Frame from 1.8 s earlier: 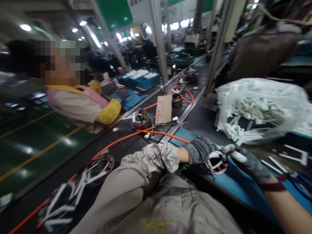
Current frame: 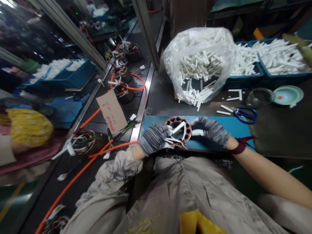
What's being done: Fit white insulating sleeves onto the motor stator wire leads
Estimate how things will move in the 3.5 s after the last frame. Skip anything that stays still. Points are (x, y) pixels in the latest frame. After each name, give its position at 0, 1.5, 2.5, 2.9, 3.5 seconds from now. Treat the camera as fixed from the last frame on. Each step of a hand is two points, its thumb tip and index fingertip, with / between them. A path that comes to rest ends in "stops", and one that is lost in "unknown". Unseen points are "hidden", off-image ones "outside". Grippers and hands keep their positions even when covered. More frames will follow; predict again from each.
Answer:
white insulating sleeve: hidden hidden hidden (205, 105) (202, 135)
left hand: (174, 142)/(173, 132) (171, 139)/(179, 132) (175, 139)/(181, 131) (178, 142)/(179, 129) (178, 143)/(181, 135)
right hand: (190, 130)/(191, 125) (187, 131)/(187, 134) (185, 120)/(188, 140) (200, 103)/(201, 106) (198, 137)/(198, 135)

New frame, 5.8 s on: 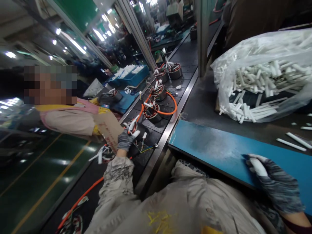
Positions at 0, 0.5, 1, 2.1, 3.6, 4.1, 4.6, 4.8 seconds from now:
copper-wound stator with orange cable: (131, 133) (131, 134) (131, 134) (128, 135) (113, 151) stops
copper-wound stator with orange cable: (152, 112) (152, 112) (152, 112) (152, 112) hidden (195, 143) (204, 152) (211, 154)
cardboard sign with red writing: (109, 129) (105, 134) hidden (97, 150) stops
left hand: (139, 131)/(132, 128) (115, 129)/(106, 125) unknown

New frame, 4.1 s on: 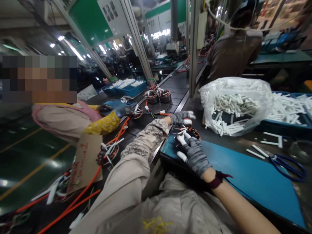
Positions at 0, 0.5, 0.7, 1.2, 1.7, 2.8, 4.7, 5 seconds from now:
copper-wound stator with orange cable: (189, 138) (195, 151) (201, 154) (200, 154) (217, 148) (206, 151) (226, 148) (219, 147)
right hand: (181, 150)/(179, 139) (209, 152)/(204, 148) (218, 156)/(214, 149) (215, 164)/(210, 155) (220, 159)/(215, 148) (210, 153)/(205, 151) (221, 151)/(218, 149) (218, 162)/(220, 155)

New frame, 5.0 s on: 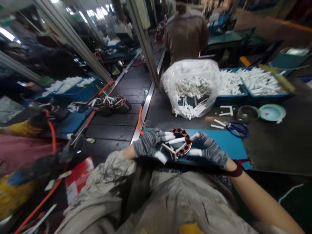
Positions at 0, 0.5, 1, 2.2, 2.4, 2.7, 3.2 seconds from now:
white insulating sleeve: (217, 127) (216, 126) (201, 141) (200, 142) (199, 141) (187, 141) (193, 134)
left hand: (172, 157)/(178, 138) (187, 153)/(176, 142) (171, 153)/(175, 146) (170, 154)/(178, 145) (171, 155)/(177, 145) (171, 153)/(179, 145) (176, 150)/(182, 142)
right hand: (189, 149)/(190, 141) (214, 127)/(214, 127) (203, 141)/(198, 138) (207, 146)/(196, 143) (204, 146)/(193, 143) (187, 140)/(181, 140) (215, 121)/(217, 122)

